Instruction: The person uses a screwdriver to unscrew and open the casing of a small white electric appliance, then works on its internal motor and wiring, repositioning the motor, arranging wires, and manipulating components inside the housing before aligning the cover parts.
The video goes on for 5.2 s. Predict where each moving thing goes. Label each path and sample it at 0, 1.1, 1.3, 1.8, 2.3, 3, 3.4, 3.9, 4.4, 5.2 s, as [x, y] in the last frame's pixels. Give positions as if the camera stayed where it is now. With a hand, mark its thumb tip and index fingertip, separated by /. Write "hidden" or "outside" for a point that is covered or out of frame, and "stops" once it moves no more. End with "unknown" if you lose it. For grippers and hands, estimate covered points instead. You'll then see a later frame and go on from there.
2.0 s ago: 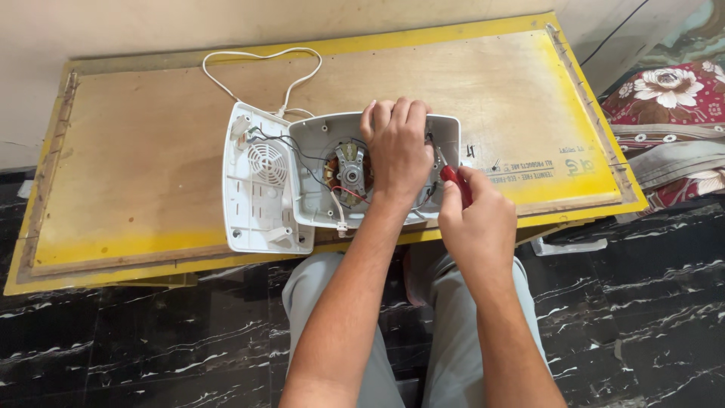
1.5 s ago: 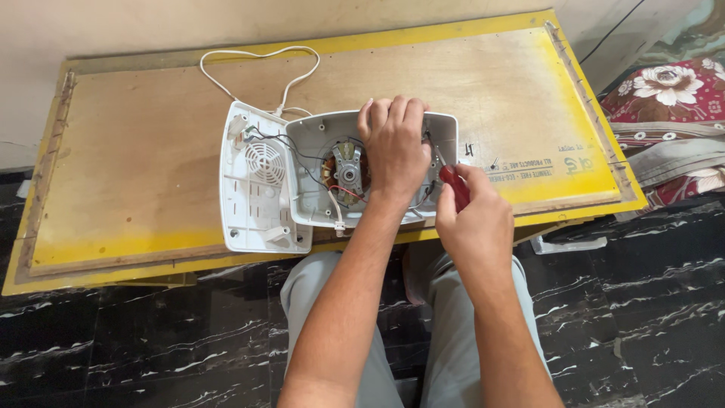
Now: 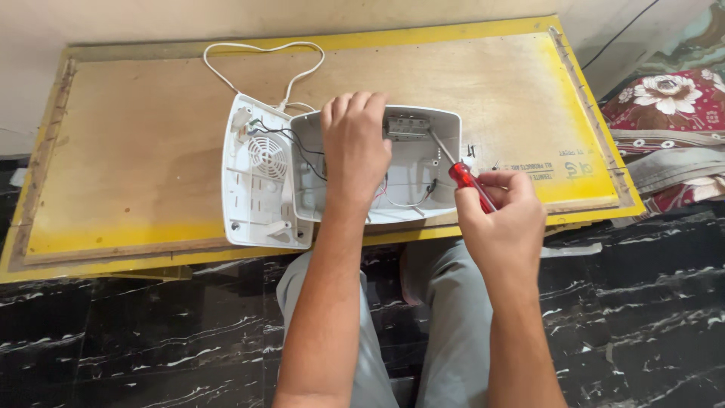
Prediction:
red-handled screwdriver: [460, 172] [401, 175] [401, 175] [396, 170] [392, 165] [405, 158] [397, 162] [392, 165] [392, 162] [484, 144]
left hand: [384, 136]/[387, 101] [373, 125]/[383, 107] [375, 124]/[384, 106] [377, 126]/[385, 105] [383, 121]/[390, 103] [385, 114]/[394, 107] [382, 113]/[393, 105] [378, 115]/[389, 108] [377, 115]/[390, 106] [372, 116]/[378, 103]
right hand: [470, 189]/[486, 180] [396, 194]/[408, 169] [395, 194]/[408, 168] [395, 193]/[400, 158] [390, 187]/[399, 159] [403, 164]/[414, 160] [392, 178]/[411, 183] [385, 175]/[399, 190] [389, 168]/[392, 190] [500, 163]/[492, 167]

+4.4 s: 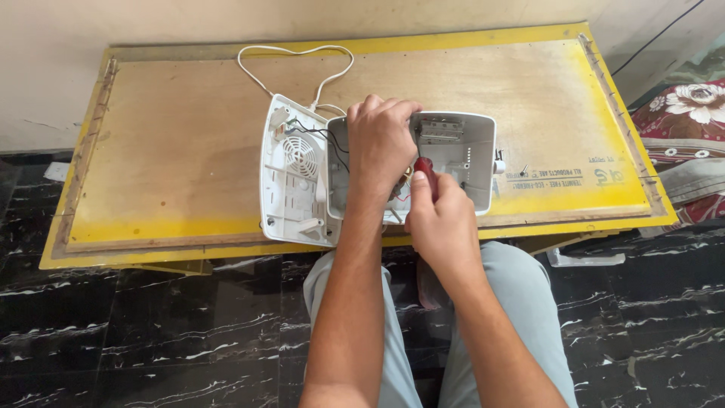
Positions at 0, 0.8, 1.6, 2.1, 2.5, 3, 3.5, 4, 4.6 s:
red-handled screwdriver: [423, 167] [524, 151] [493, 161] [489, 178] [485, 194] [478, 218] [478, 218] hidden hidden
joined red and white wires: [412, 194] [412, 194] [412, 194] [412, 194] [412, 194] [412, 194] [392, 199] [397, 192] [414, 167]
left hand: [406, 119]/[419, 110] [400, 119]/[407, 106] [407, 122]/[409, 109] [405, 122]/[407, 112] [401, 129]/[404, 118] [385, 164]/[394, 153] [353, 171]/[366, 162] [376, 164]/[381, 153] [399, 154]/[390, 127]
right hand: [418, 172]/[418, 195] [540, 171]/[528, 176] [499, 168]/[501, 168] [469, 203]/[478, 201] [468, 199]/[478, 196] [489, 145]/[496, 140] [395, 212]/[393, 195] [404, 197]/[404, 199] [398, 194]/[396, 182]

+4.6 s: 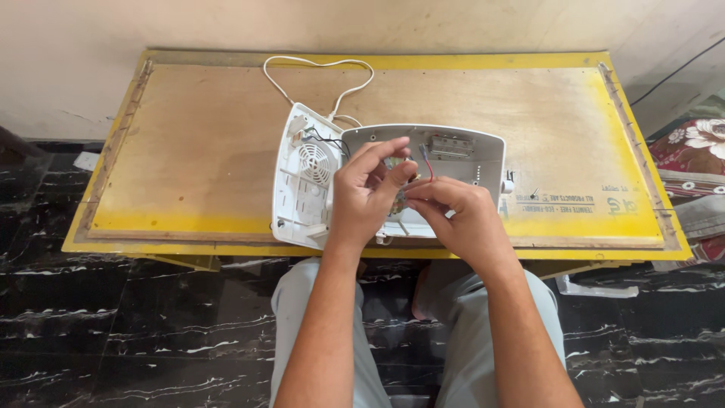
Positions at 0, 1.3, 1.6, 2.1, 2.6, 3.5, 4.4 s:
joined red and white wires: [427, 179] [436, 200] [436, 199] [433, 189] [428, 196] [432, 194] [442, 208]
left hand: [413, 166]/[407, 140] [439, 192]/[438, 182] [439, 190]/[432, 180] [438, 185]/[433, 163] [421, 171]/[423, 157] [434, 183]/[431, 155] [448, 193]/[443, 158]
right hand: [410, 204]/[409, 192] [438, 188]/[436, 180] [435, 190]/[430, 182] [435, 186]/[433, 180] [435, 186]/[432, 180] [439, 183]/[441, 174] [448, 187]/[446, 177]

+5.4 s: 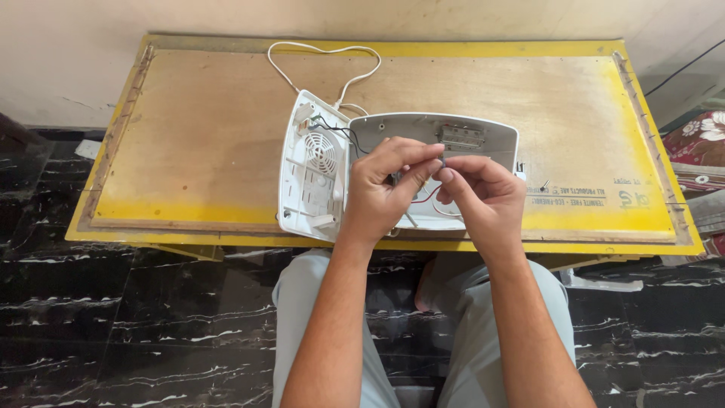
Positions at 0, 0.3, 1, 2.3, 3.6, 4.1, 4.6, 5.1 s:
left hand: [439, 168]/[440, 148] [438, 167]/[441, 149] [427, 170]/[441, 147] [451, 176]/[440, 141] [438, 151]/[429, 142] [432, 151]/[423, 143] [431, 149]/[419, 143] [430, 149]/[414, 140]
right hand: [446, 174]/[446, 163] [450, 170]/[447, 163] [454, 171]/[449, 165] [445, 176]/[448, 166] [430, 180]/[440, 153] stops

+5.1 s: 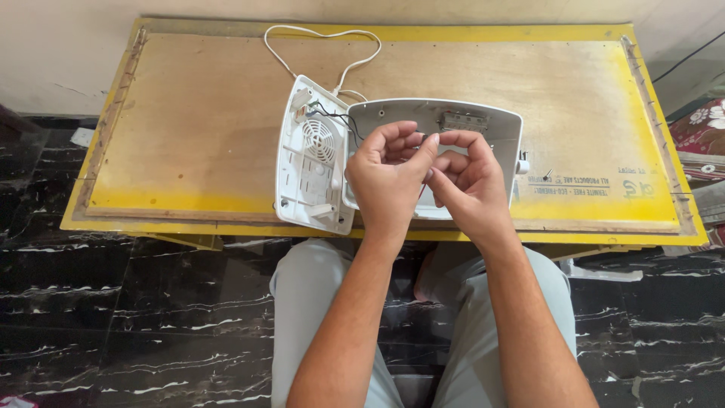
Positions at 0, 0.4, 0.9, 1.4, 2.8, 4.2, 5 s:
left hand: [432, 137]/[415, 127] [431, 131]/[427, 124] [429, 138]/[438, 130] [431, 144]/[441, 129] [437, 159]/[419, 90] [429, 162]/[421, 97] [425, 163]/[419, 100]
right hand: [428, 169]/[440, 139] [433, 161]/[433, 149] [439, 157]/[436, 154] [448, 156]/[445, 154] [453, 159]/[443, 150] [450, 162]/[451, 155] [448, 152]/[444, 161]

